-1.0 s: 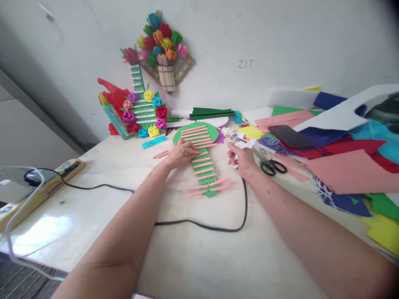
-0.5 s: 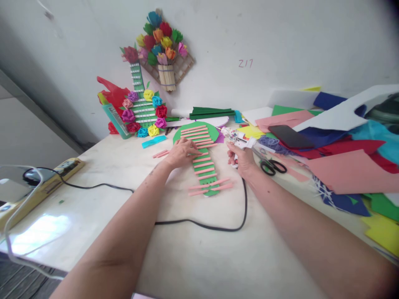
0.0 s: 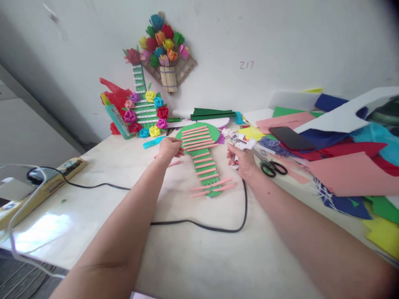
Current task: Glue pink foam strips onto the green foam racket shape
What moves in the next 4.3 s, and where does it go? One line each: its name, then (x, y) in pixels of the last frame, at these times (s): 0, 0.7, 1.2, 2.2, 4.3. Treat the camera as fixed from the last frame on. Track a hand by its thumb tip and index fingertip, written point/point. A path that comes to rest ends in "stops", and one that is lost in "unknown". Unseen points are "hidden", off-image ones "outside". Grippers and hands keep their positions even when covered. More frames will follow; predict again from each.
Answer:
white hot glue gun: (239, 144) (228, 142) (226, 139) (217, 142) (224, 139)
left hand: (183, 144)/(184, 144) (195, 162)/(193, 160) (197, 160)/(193, 160) (200, 159)/(194, 159) (192, 144)/(191, 157)
right hand: (229, 145)/(230, 150) (220, 150)/(221, 149) (216, 146)/(217, 144) (211, 150)/(210, 151) (215, 145)/(216, 145)

